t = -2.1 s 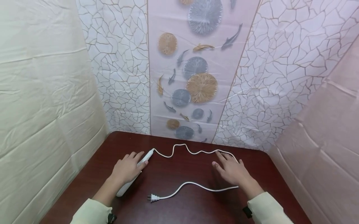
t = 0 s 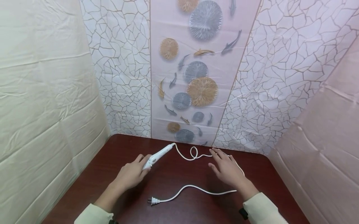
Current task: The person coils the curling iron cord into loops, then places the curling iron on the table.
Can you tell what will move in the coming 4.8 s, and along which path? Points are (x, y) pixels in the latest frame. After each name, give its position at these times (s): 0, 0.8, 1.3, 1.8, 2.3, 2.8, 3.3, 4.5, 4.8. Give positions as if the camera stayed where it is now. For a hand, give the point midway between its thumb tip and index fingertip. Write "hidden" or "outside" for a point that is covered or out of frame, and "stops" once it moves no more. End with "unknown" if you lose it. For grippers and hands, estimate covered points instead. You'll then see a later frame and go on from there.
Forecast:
white curling iron with cord: (150, 162) (154, 158) (161, 158) (165, 157) (167, 156) (169, 156) (170, 159) (172, 166) (172, 166)
left hand: (155, 161) (159, 156) (165, 157) (168, 157) (170, 156) (173, 156) (173, 159) (176, 165) (176, 166)
right hand: (213, 156) (209, 153) (204, 151) (199, 157) (199, 159) (197, 163) (198, 165) (202, 155) (203, 156)

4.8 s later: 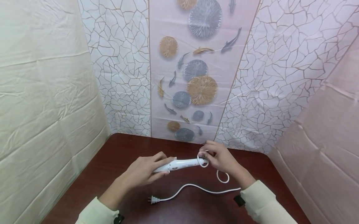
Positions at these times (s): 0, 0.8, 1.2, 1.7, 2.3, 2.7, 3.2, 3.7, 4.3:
white curling iron with cord: (171, 166) (170, 165) (169, 161) (168, 158) (168, 155) (167, 153) (166, 154) (167, 160) (172, 166)
left hand: (176, 165) (175, 165) (173, 161) (172, 158) (172, 155) (170, 154) (170, 155) (172, 161) (177, 166)
right hand: (203, 155) (202, 157) (200, 158) (198, 160) (197, 160) (198, 156) (196, 153) stops

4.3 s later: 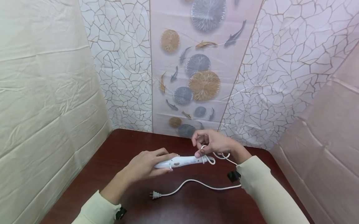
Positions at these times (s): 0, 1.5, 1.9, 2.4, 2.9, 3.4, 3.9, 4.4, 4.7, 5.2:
white curling iron with cord: (173, 162) (171, 155) (171, 153) (173, 156) (175, 157) (176, 162) (176, 165) (177, 167) (178, 166) (178, 162)
left hand: (179, 163) (176, 156) (176, 153) (179, 156) (180, 158) (182, 164) (182, 166) (182, 168) (183, 166) (182, 162)
right hand: (199, 150) (199, 144) (199, 148) (203, 161) (208, 174) (209, 165) (207, 157) (206, 156) (205, 159) (202, 163)

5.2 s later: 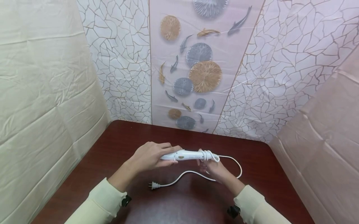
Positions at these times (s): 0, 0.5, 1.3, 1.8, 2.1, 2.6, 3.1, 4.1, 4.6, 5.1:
right hand: (201, 157) (200, 158) (202, 160) (203, 154) (204, 153) (201, 149) (201, 147) (202, 153) (201, 159) (197, 158)

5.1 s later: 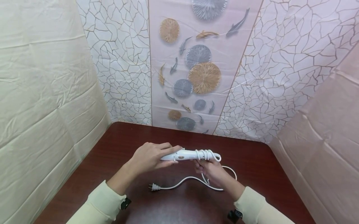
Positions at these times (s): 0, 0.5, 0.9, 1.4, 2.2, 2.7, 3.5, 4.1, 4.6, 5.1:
white curling iron with cord: (177, 156) (177, 153) (176, 153) (176, 153) (174, 154) (175, 156) (178, 162) stops
left hand: (182, 155) (182, 153) (182, 153) (181, 153) (180, 154) (180, 156) (183, 162) stops
right hand: (197, 158) (196, 161) (198, 164) (199, 164) (197, 158) (200, 154) (201, 149) (200, 154) (199, 156) (200, 158)

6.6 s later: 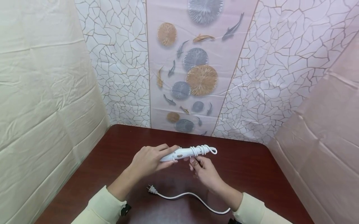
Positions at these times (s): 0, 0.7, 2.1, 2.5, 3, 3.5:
white curling iron with cord: (176, 154) (173, 153) (175, 159) (176, 162) (177, 164) (179, 166)
left hand: (181, 154) (178, 153) (179, 158) (180, 162) (182, 164) (183, 166)
right hand: (191, 160) (194, 165) (193, 154) (191, 151) (195, 150) (200, 156)

